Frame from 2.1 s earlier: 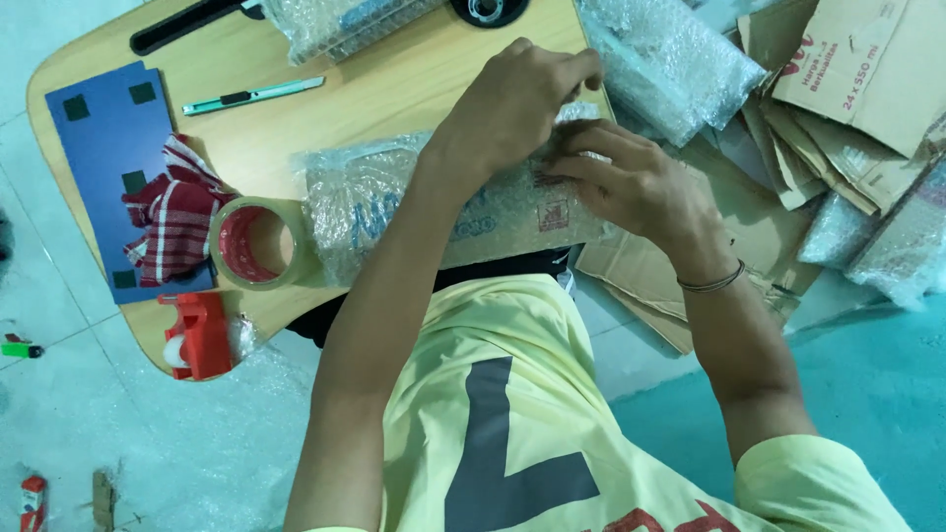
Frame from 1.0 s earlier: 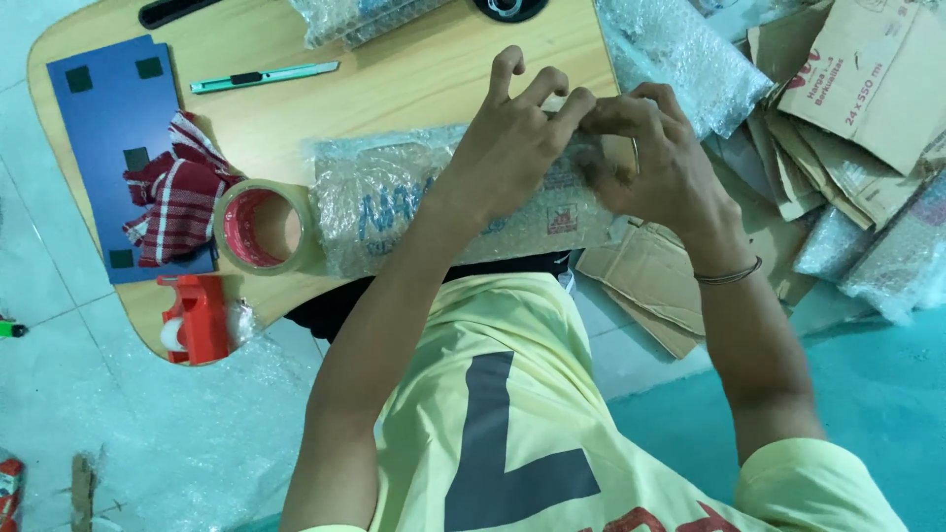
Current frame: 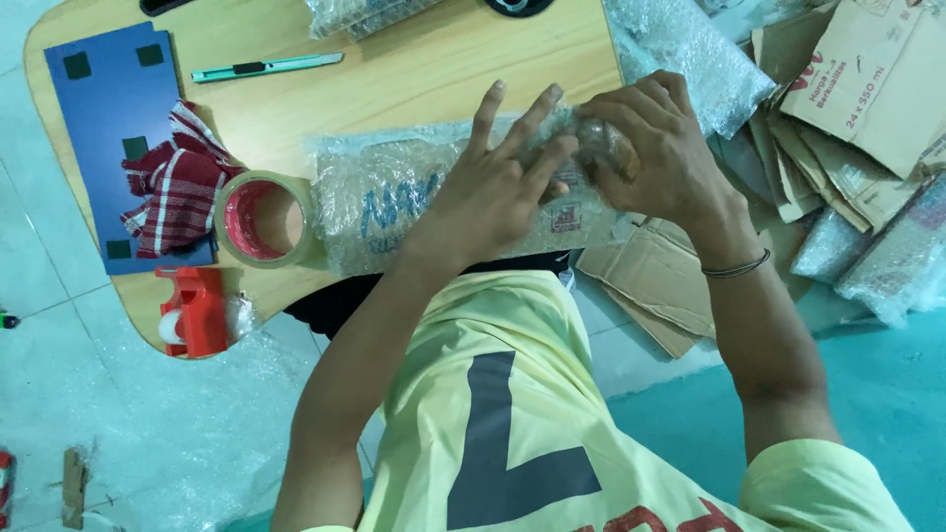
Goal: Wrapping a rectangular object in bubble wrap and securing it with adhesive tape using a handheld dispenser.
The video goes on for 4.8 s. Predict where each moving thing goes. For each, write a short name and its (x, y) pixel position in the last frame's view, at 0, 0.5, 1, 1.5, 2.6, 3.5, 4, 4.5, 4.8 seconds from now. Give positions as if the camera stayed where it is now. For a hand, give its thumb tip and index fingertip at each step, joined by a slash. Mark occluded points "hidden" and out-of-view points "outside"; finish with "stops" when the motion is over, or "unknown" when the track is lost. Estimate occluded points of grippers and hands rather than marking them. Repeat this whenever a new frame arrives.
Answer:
bubble-wrapped cardboard package: (470, 194) (459, 194) (461, 176) (456, 173) (468, 168) (467, 168) (465, 170) (465, 170) (440, 178)
left hand: (570, 186)/(569, 128) (397, 217)/(375, 186) (440, 258)/(406, 185) (380, 261)/(333, 240) (357, 262)/(360, 261) (370, 234)/(314, 215) (360, 236)/(323, 218) (365, 238)/(316, 214) (357, 253)/(302, 237)
right hand: (601, 161)/(581, 116) (590, 156)/(566, 118) (508, 237)/(501, 125) (569, 170)/(592, 63) (613, 135)/(635, 137) (612, 141)/(657, 92) (605, 145)/(643, 95) (610, 146)/(642, 88) (602, 118)/(627, 74)

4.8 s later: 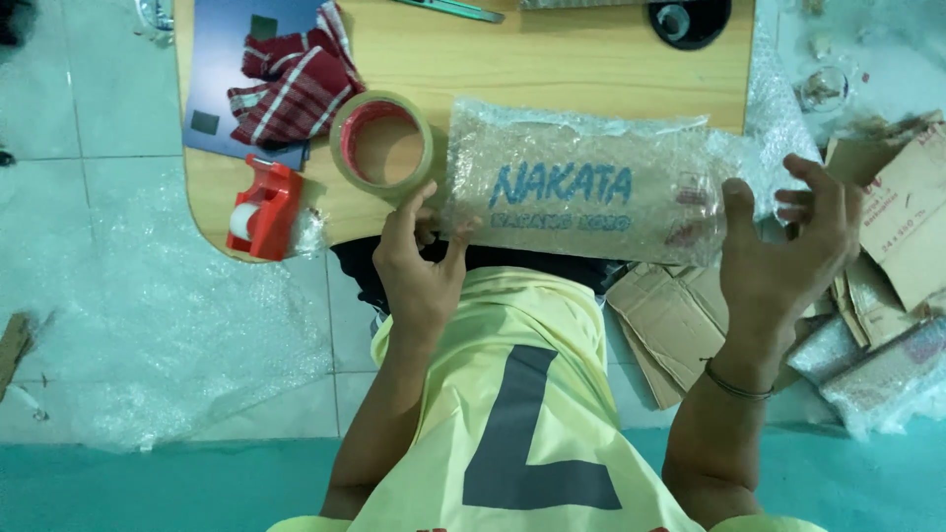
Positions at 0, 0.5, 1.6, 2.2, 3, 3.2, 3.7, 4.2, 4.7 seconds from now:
bubble-wrapped cardboard package: (594, 185) (598, 187) (554, 253) (500, 223) (502, 212) (497, 214) (506, 206) (497, 206) (481, 214)
left hand: (477, 222)/(434, 186) (489, 261)/(446, 258) (494, 270)/(503, 189) (475, 228)/(499, 126) (488, 159)/(496, 148) (481, 155)/(491, 142) (451, 156)/(473, 118) (444, 138)/(467, 120) (432, 148)/(456, 113)
right hand: (733, 191)/(781, 164) (521, 164)/(529, 83) (610, 281)/(596, 188) (574, 150)/(545, 145) (520, 159)/(525, 134) (521, 157)/(522, 135) (547, 149)/(548, 127) (515, 191)/(517, 106) (492, 147)/(494, 127)

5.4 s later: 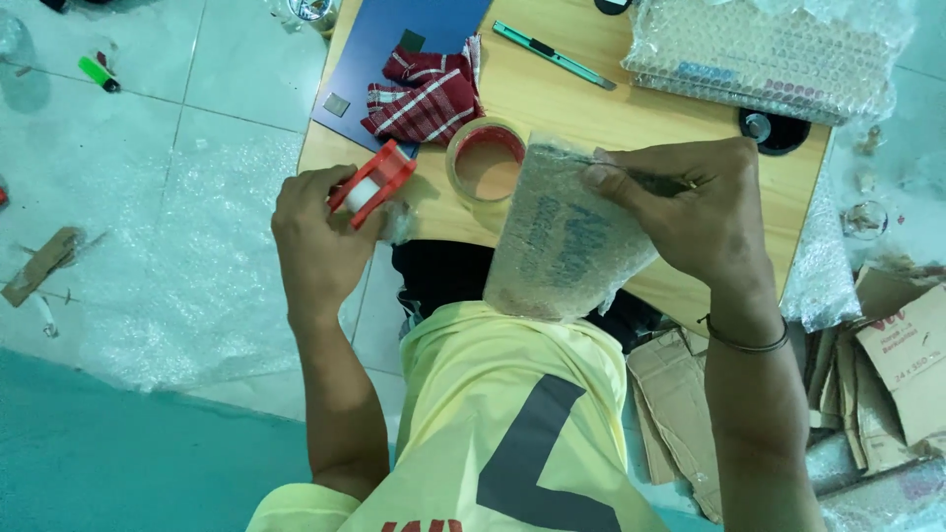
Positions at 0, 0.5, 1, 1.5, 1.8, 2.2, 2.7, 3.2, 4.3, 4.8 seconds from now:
bubble-wrapped cardboard package: (573, 229) (589, 238) (612, 210) stops
red tape dispenser: (372, 183) (540, 228) (540, 244) (555, 267) (568, 277) (566, 279) (563, 275) (558, 280) (577, 295) (575, 305)
left hand: (386, 202)/(352, 172) (537, 268)/(530, 202) (539, 277)/(534, 223) (537, 296)/(552, 250) (539, 311)/(559, 253) (535, 313)/(554, 254) (531, 309)/(547, 251) (531, 312)/(545, 254) (541, 337)/(560, 273) (538, 347)/(558, 282)
right hand: (592, 167)/(600, 153) (596, 183)/(607, 155) (580, 267)/(595, 226) (577, 318)/(607, 303) (626, 330)/(638, 322) (636, 327)/(653, 331) (623, 327)/(642, 319) (633, 326)/(639, 317) (633, 325)/(650, 325) (636, 340)/(642, 333)

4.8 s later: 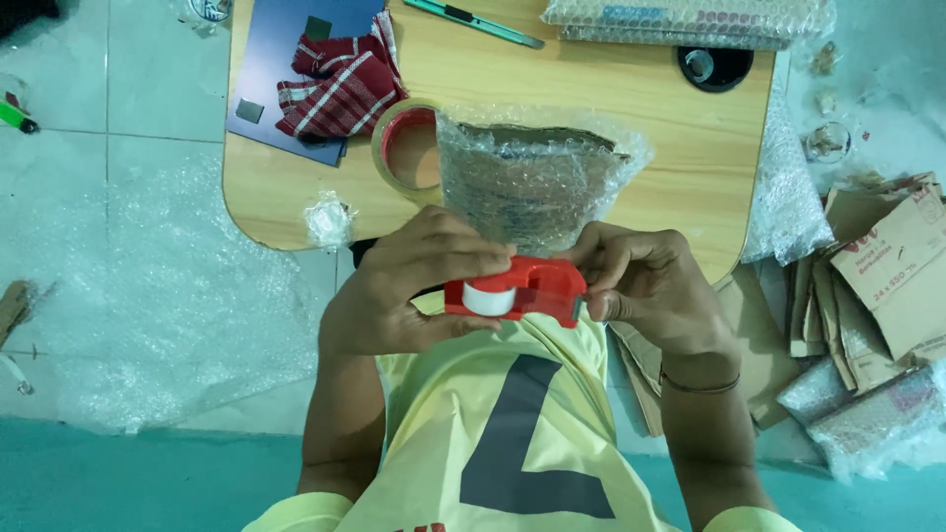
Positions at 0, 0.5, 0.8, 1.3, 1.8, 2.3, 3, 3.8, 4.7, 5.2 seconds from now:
bubble-wrapped cardboard package: (529, 192) (529, 192) (529, 192) (529, 192) (529, 192) (519, 215) (516, 221) (518, 224) (523, 219) (529, 216)
red tape dispenser: (514, 290) (300, 196) (284, 193) (270, 198) stops
left hand: (497, 332)/(503, 265) (330, 222)/(275, 177) (309, 213)/(259, 177) (443, 292)/(434, 265) (485, 347)/(493, 337) (411, 68)/(398, 58) (468, 102)/(471, 88) (448, 155)/(476, 134) (501, 197)/(488, 162) (463, 185)/(461, 162)
right hand: (593, 311)/(600, 302) (602, 269)/(593, 259) (579, 293)/(567, 275) (568, 315)/(547, 279) (551, 341)/(520, 287) (509, 192)/(532, 78) (519, 161)/(521, 129) (519, 157)/(522, 121) (526, 165)/(538, 126) (536, 170)/(540, 124)

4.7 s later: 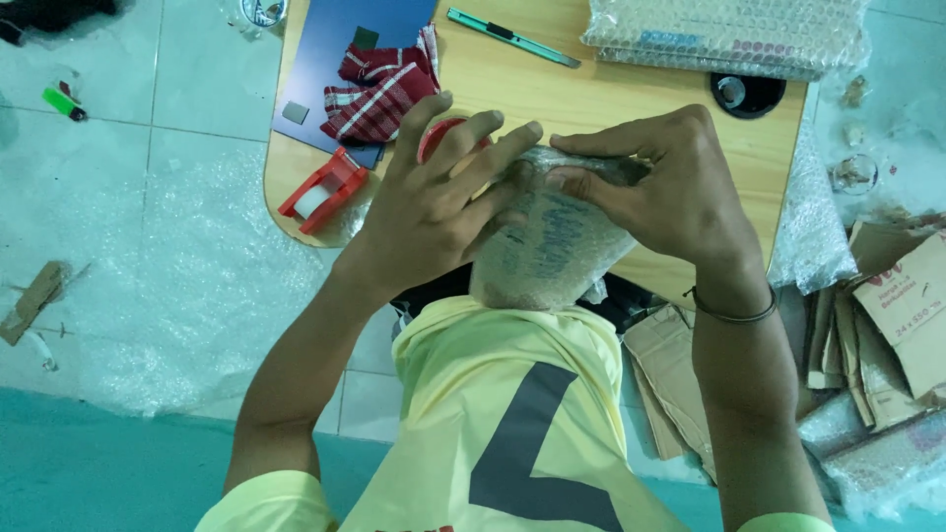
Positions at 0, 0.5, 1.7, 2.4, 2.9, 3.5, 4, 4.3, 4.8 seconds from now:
bubble-wrapped cardboard package: (550, 229) (556, 225) (565, 222) (568, 210) stops
red tape dispenser: (322, 192) (322, 192) (322, 192) (339, 185) (496, 273) (516, 274) (504, 282) (503, 282) (509, 291)
left hand: (530, 208)/(519, 175) (497, 192)/(496, 171) (488, 206)/(479, 127) (335, 231)/(310, 168) (469, 313)/(482, 255) (489, 304)/(505, 255) (469, 312)/(487, 261) (469, 310)/(486, 263) (478, 317)/(490, 272)
right hand: (556, 179)/(569, 144) (565, 185)/(572, 142) (599, 213)/(621, 83) (761, 229)/(749, 226) (523, 327)/(554, 279) (532, 314)/(550, 307) (574, 319)/(591, 322) stops

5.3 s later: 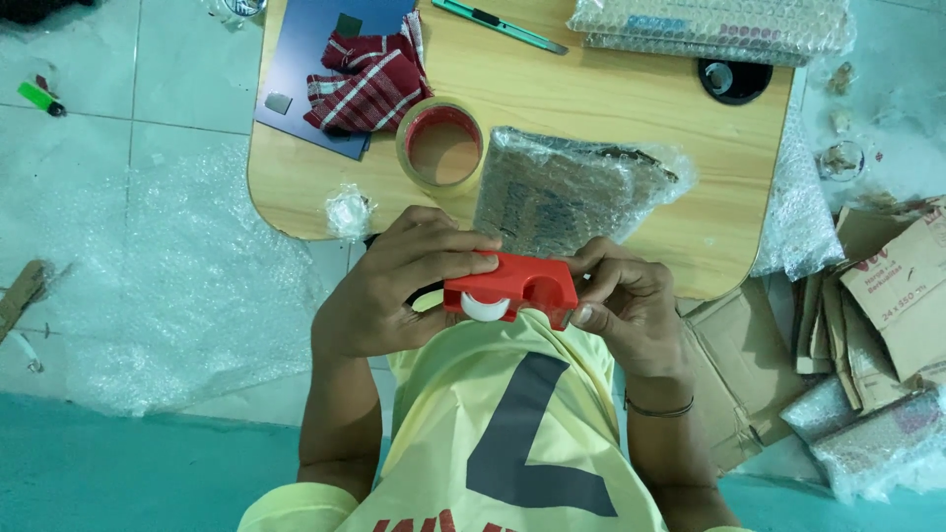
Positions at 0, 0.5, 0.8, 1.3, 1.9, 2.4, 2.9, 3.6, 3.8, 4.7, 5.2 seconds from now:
bubble-wrapped cardboard package: (565, 199) (565, 199) (565, 199) (565, 199) (565, 199) (565, 199) (565, 199) (579, 242) (578, 243) (589, 254) (615, 252)
red tape dispenser: (508, 288) (492, 288) (404, 234) (320, 197) stops
left hand: (470, 316)/(488, 264) (457, 315)/(467, 262) (409, 265)/(383, 206) (337, 226)/(294, 186) (349, 225)/(271, 169) (532, 343)/(544, 344) (612, 163)/(613, 162) (645, 162)/(640, 157) (640, 174)/(643, 166) (635, 215)/(630, 199) (633, 226)/(631, 220)
right hand: (574, 315)/(587, 314) (587, 316)/(598, 313) (602, 320)/(584, 311) (557, 295)/(555, 267) (562, 338)/(602, 202) (551, 358)/(549, 232) (636, 217)/(734, 115) (633, 204)/(685, 155) (634, 204)/(651, 172) (605, 220)/(630, 197) (614, 240)/(626, 192)

